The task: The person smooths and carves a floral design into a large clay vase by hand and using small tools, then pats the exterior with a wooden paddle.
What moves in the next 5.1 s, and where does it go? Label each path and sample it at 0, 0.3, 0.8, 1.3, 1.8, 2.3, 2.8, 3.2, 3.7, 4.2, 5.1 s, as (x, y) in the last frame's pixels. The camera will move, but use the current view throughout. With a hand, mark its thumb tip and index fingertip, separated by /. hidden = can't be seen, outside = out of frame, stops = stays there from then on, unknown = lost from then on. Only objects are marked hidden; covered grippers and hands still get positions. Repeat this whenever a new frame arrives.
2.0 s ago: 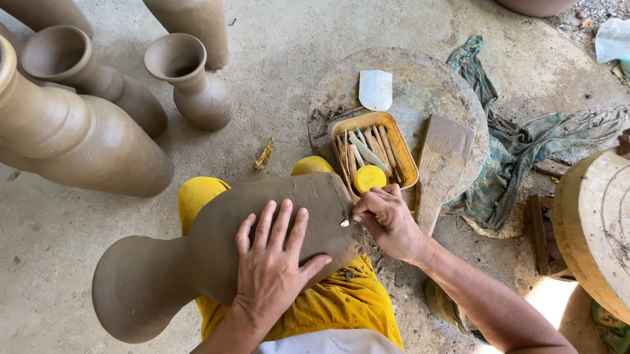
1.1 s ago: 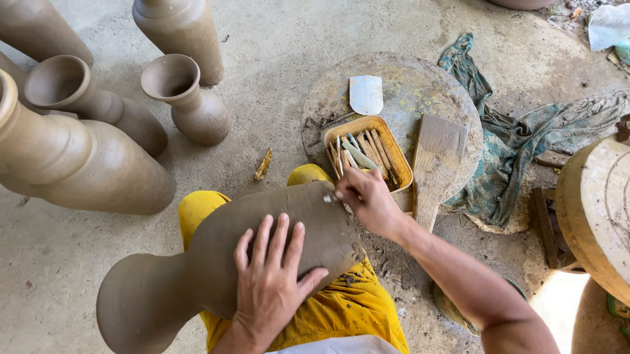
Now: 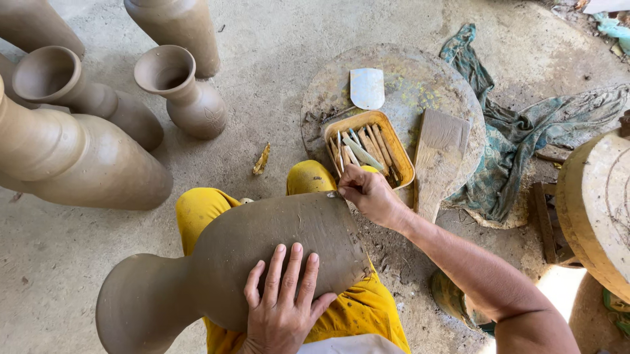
large dark clay vase: (234, 267) (233, 265) (234, 263) (230, 258) (230, 250) (230, 246) (241, 249) (235, 278) (229, 266) (231, 269) (226, 259)
small metal scraping tool: (334, 195) (337, 195) (331, 184) (338, 192) (332, 180) (337, 174) (333, 143) (350, 179) (339, 194) (344, 207) (352, 212)
left hand: (332, 292)/(312, 254) (333, 292)/(313, 253) (330, 281)/(309, 236) (320, 259)/(297, 210) (307, 228)/(283, 180) (272, 225)/(256, 200) (146, 312)/(139, 307) (119, 300)/(117, 296) (324, 318)/(308, 268) (334, 303)/(325, 258) (326, 284)/(312, 235)
right hand: (340, 189)/(347, 189) (342, 193)/(348, 193) (339, 182)/(343, 181) (347, 189)/(351, 189) (342, 182)/(348, 184) (345, 174)/(348, 170) (340, 142)/(345, 144) (352, 180)/(354, 183) (343, 187)/(346, 188) (351, 203)/(356, 202) (359, 213)/(362, 211)

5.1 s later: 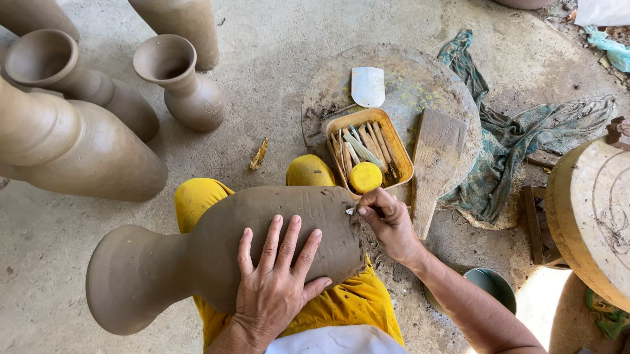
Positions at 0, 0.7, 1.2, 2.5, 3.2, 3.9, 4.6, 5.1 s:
small metal scraping tool: (352, 210) (349, 208) (357, 216) (350, 219) (360, 243) (351, 224) (347, 196) (341, 201)
left hand: (328, 281)/(315, 231) (326, 279)/(310, 220) (325, 276)/(312, 219) (329, 275)/(312, 222) (323, 256)/(296, 207) (333, 284)/(303, 223) (337, 290)/(311, 236) (335, 288)/(308, 227)
right hand: (359, 211)/(362, 209) (353, 205)/(359, 207) (361, 218)/(364, 214) (358, 218)/(362, 217) (366, 230)/(367, 233) (355, 214)/(357, 214) (352, 196)/(354, 195) (349, 200)/(354, 199)

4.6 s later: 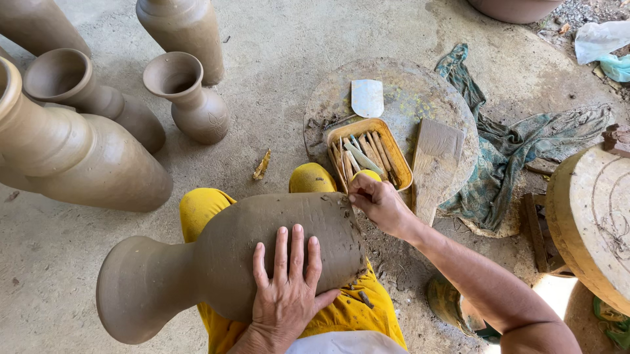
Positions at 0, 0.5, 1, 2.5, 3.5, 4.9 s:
large dark clay vase: (232, 262) (231, 256) (229, 260) (228, 253) (229, 247) (228, 236)
small metal scraping tool: (346, 199) (340, 203) (335, 193) (344, 214) (338, 184) (346, 196)
left hand: (336, 290)/(311, 235) (335, 287)/(308, 226) (333, 283)/(305, 218) (331, 275)/(304, 212) (341, 274)/(312, 201) (332, 258)/(306, 177)
right hand: (351, 198)/(353, 197) (348, 202)/(353, 200) (343, 192)/(346, 191) (354, 209)/(358, 208) (347, 183)/(351, 183) (351, 195)/(355, 193)

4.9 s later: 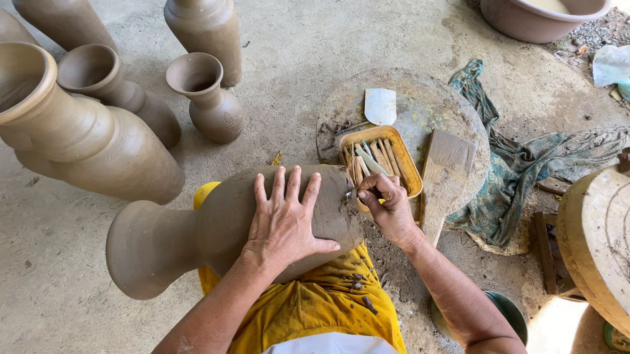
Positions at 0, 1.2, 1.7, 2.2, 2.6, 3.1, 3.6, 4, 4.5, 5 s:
large dark clay vase: (236, 226) (233, 227) (232, 227) (231, 222) (234, 224) (238, 240) (241, 253) (236, 244) stops
small metal scraping tool: (352, 194) (353, 197) (339, 179) (349, 190) (342, 158) (341, 148) (347, 187) (348, 205) (351, 208) (346, 197)
left hand: (336, 253)/(314, 173) (335, 249)/(316, 166) (326, 231)/(304, 155) (330, 233)/(311, 155) (322, 211)/(302, 172) (138, 279)/(134, 273) (218, 244)/(159, 215) (330, 282)/(309, 229) (331, 272)/(309, 217) (331, 268)/(310, 213)
right hand: (358, 194)/(362, 191) (361, 197)/(364, 195) (351, 178)/(353, 178) (354, 192)/(359, 190) (352, 156)/(355, 153) (345, 150)/(346, 151) (352, 187)/(354, 187) (357, 207)/(358, 205) (360, 204)/(360, 204) (354, 197)/(356, 197)

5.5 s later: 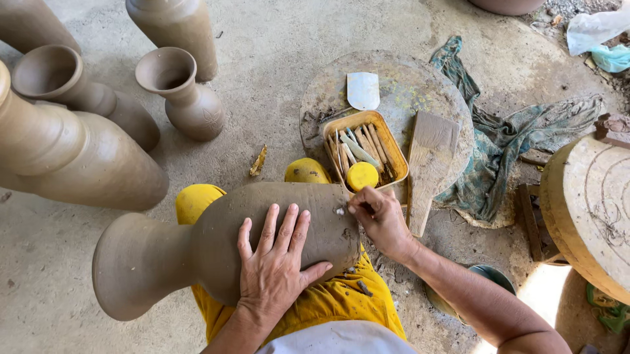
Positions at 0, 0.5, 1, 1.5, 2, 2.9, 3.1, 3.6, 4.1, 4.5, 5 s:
large dark clay vase: (226, 248) (228, 255) (227, 252) (223, 250) (225, 246) (223, 244) (224, 243) (224, 241) (222, 239) stops
small metal scraping tool: (343, 210) (334, 187) (342, 195) (335, 206) (335, 198) (338, 197) (343, 202) (333, 177) (331, 173) (334, 175) (339, 185)
left hand: (329, 264)/(303, 210) (334, 285)/(304, 231) (336, 284)/(308, 231) (334, 270)/(300, 213) (332, 268)/(303, 215) (328, 273)/(301, 199) (328, 275)/(306, 199) (327, 261)/(300, 181) (323, 253)/(295, 169) stops
right hand: (351, 211)/(353, 211) (340, 185)/(343, 183) (348, 196)/(352, 195) (342, 201)/(347, 201) (345, 197)/(348, 197) (345, 196)/(350, 196) (350, 202)/(354, 201) (341, 180)/(344, 181) (339, 173)/(343, 174) (342, 176)/(346, 178) (346, 184)/(348, 184)

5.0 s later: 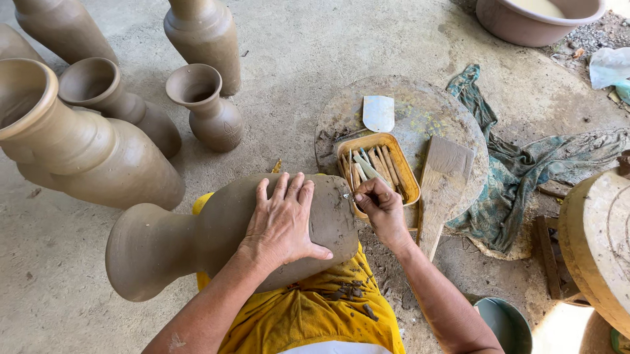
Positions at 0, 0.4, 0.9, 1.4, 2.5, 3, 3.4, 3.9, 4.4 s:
small metal scraping tool: (348, 196) (347, 207) (344, 209) (343, 196) (345, 198) (341, 196) (343, 211) (341, 185) (343, 191)
left hand: (327, 260)/(306, 178) (322, 246)/(299, 168) (324, 246)/(300, 167) (326, 254)/(304, 177) (329, 262)/(310, 180) (327, 254)/(305, 177) (324, 250)/(303, 174) (332, 270)/(312, 193) (330, 269)/(312, 189)
right hand: (355, 196)/(358, 195) (352, 204)/(357, 202) (349, 208)/(355, 207) (350, 191)/(354, 190) (351, 196)/(354, 196) (349, 193)/(354, 191) (351, 207)/(354, 210) (348, 186)/(352, 184) (350, 190)/(355, 187)

